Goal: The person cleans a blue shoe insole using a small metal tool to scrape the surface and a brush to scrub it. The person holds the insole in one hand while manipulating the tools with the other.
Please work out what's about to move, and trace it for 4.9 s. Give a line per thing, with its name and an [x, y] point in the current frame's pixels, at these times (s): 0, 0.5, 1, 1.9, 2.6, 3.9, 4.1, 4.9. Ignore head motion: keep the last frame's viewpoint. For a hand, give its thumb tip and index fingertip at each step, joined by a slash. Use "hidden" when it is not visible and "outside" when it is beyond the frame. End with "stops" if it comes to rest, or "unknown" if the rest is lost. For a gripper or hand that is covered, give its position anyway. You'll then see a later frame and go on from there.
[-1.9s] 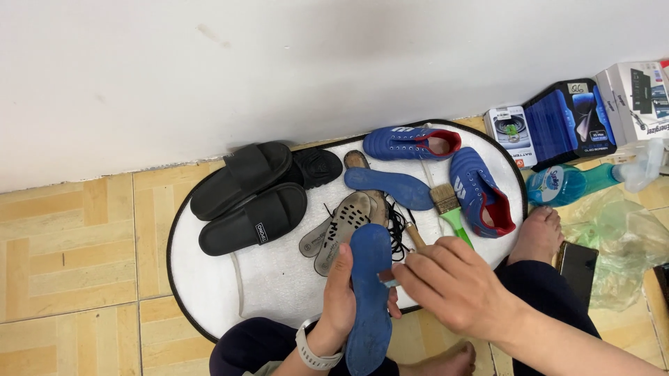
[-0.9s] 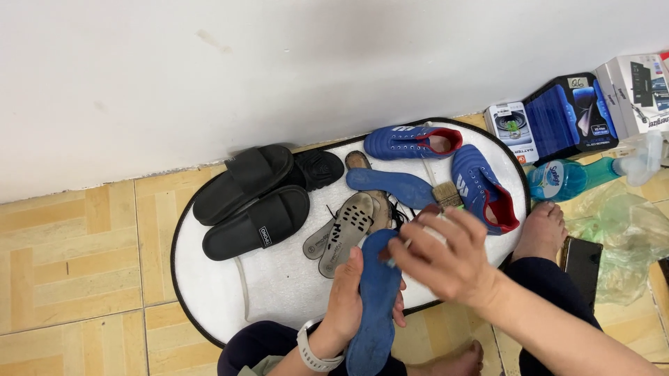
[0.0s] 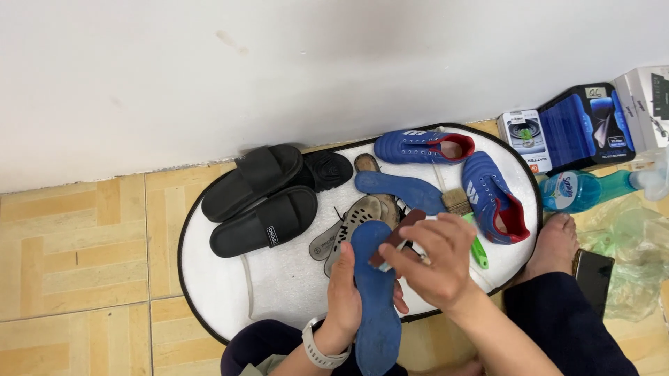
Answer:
blue shoe insole: [376, 298] [376, 298] [375, 301] [372, 279] [376, 281] [381, 292] [382, 292] [381, 301]
flat reddish-brown scraping tool: [397, 238] [402, 237] [425, 216] [401, 221] [413, 219] [421, 209] [405, 217] [405, 229]
left hand: [341, 245]/[389, 249] [341, 241]/[390, 251] [340, 246]/[394, 256] [347, 238]/[378, 226] [347, 242]/[389, 246] [357, 253]/[395, 250] [359, 257]/[395, 253] [361, 254]/[400, 257]
right hand: [390, 247]/[384, 245] [384, 243]/[383, 246] [418, 218]/[408, 223] [405, 219]/[387, 222] [400, 220]/[395, 226] [411, 212]/[407, 212] [402, 210]/[394, 214] [396, 240]/[386, 242]

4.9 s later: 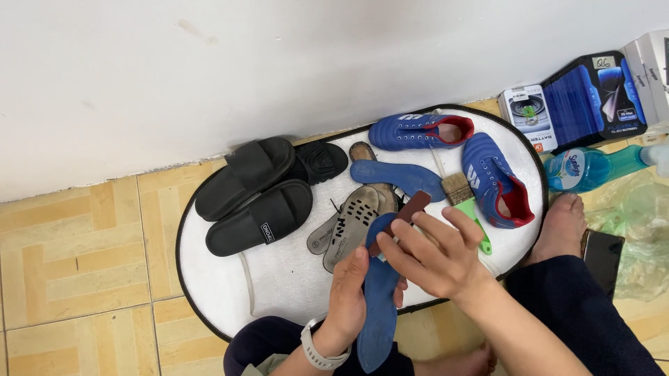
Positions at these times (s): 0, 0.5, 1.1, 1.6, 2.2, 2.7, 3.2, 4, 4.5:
blue shoe insole: [379, 295] [379, 297] [379, 295] [381, 292] [381, 284] [379, 283] [361, 281] [366, 291] [366, 292]
flat reddish-brown scraping tool: [400, 220] [407, 203] [396, 211] [403, 214] [411, 227] [438, 179] [461, 209] stops
awl with pale wooden handle: hidden hidden hidden hidden hidden [435, 250] [428, 219] [446, 253] [426, 286]
left hand: [357, 248]/[398, 249] [353, 242]/[396, 256] [353, 247]/[394, 244] [356, 251]/[395, 244] [354, 249]/[391, 238] [353, 245]/[394, 248] [323, 240]/[373, 236] [323, 245]/[383, 247] [320, 250]/[385, 249]
right hand: [392, 232]/[381, 234] [390, 209]/[386, 218] [391, 222]/[378, 226] [390, 227]/[382, 229] [395, 232]/[392, 234] [448, 181]/[435, 177] [433, 229]/[428, 218] [454, 273]/[449, 255] [430, 300]/[442, 280]

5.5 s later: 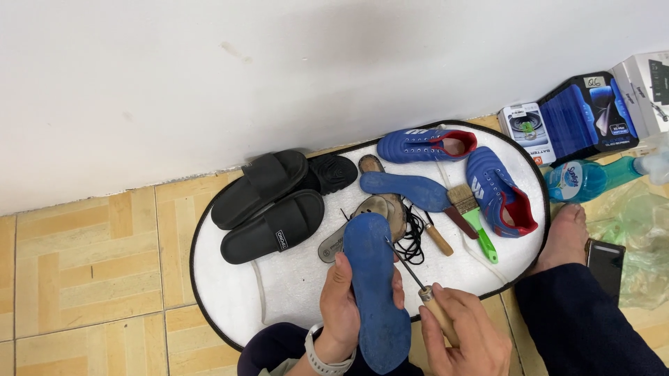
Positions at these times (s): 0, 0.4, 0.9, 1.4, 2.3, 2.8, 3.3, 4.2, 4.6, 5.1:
awl with pale wooden handle: [424, 292] [427, 285] [426, 295] [429, 284] [414, 300] [411, 291] [414, 297] [413, 303] [413, 295] [413, 304]
left hand: [334, 250]/[391, 255] [332, 257]/[390, 258] [328, 257]/[375, 248] [333, 260]/[379, 254] [332, 257]/[383, 268] [330, 258]/[386, 262] [334, 262]/[385, 262] [336, 270]/[388, 268] [336, 267]/[387, 261] [335, 266]/[383, 260]
right hand: [424, 313]/[436, 300] [422, 304]/[434, 279] [420, 315]/[429, 292] [419, 306]/[433, 279] [416, 320]/[428, 306] [412, 311]/[424, 294] [416, 317]/[431, 304] [416, 323]/[430, 308] [414, 314]/[429, 299] [416, 322]/[428, 310]

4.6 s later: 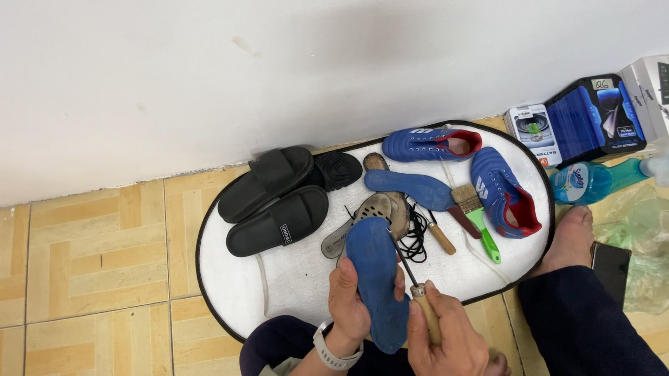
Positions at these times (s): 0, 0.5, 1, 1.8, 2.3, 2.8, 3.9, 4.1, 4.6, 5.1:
awl with pale wooden handle: [416, 288] [416, 297] [416, 284] [417, 290] [416, 294] [411, 288] [405, 286] [411, 275] [411, 284] [408, 292]
right hand: [417, 307]/[432, 294] [418, 316]/[431, 304] [416, 304]/[429, 286] [418, 314]/[429, 292] [417, 316]/[428, 298] [410, 309]/[424, 292] [405, 307]/[418, 288] [412, 295]/[423, 277] [410, 305]/[425, 287] [408, 312]/[419, 295]

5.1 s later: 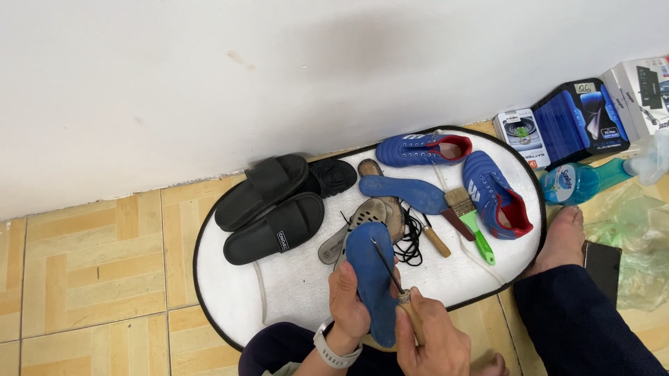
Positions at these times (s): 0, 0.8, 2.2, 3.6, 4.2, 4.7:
blue shoe insole: [374, 283] [378, 284] [384, 291] stops
awl with pale wooden handle: [402, 294] [410, 286] [406, 288] [416, 281] stops
left hand: [343, 263]/[393, 259] [346, 268]/[372, 286] [353, 264]/[392, 261] [353, 264]/[391, 289] [349, 264]/[398, 275] [349, 265]/[378, 287]
right hand: [402, 314]/[414, 297] [410, 307]/[424, 290] [409, 305]/[418, 289] [423, 296]/[429, 280] [422, 292]/[431, 276] [420, 300]/[431, 282]

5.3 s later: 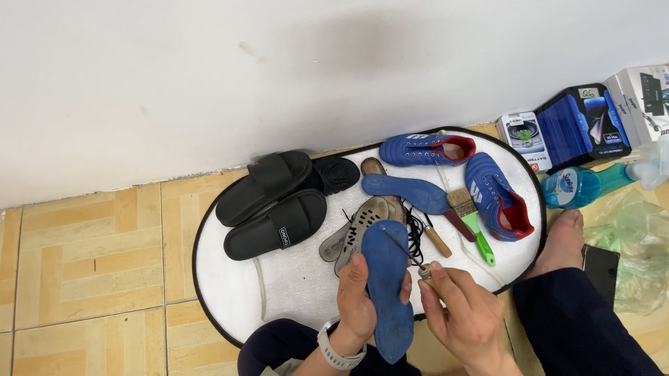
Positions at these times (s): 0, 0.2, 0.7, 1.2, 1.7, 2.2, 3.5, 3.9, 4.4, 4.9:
blue shoe insole: [388, 290] [388, 291] [386, 290] [384, 299] stops
awl with pale wooden handle: [423, 269] [420, 269] [420, 268] [432, 266] [442, 269] stops
left hand: [354, 254]/[402, 260] [353, 253]/[403, 263] [351, 254]/[401, 262] [356, 247]/[403, 267] [363, 246]/[407, 274] [362, 247]/[408, 277] [364, 249]/[408, 278] stops
right hand: [427, 283]/[434, 268] [424, 280]/[430, 265] [426, 278]/[431, 265] [440, 277]/[443, 260] [451, 282]/[453, 269] [452, 280]/[454, 265] [447, 289]/[448, 271] [451, 286]/[452, 266] stops

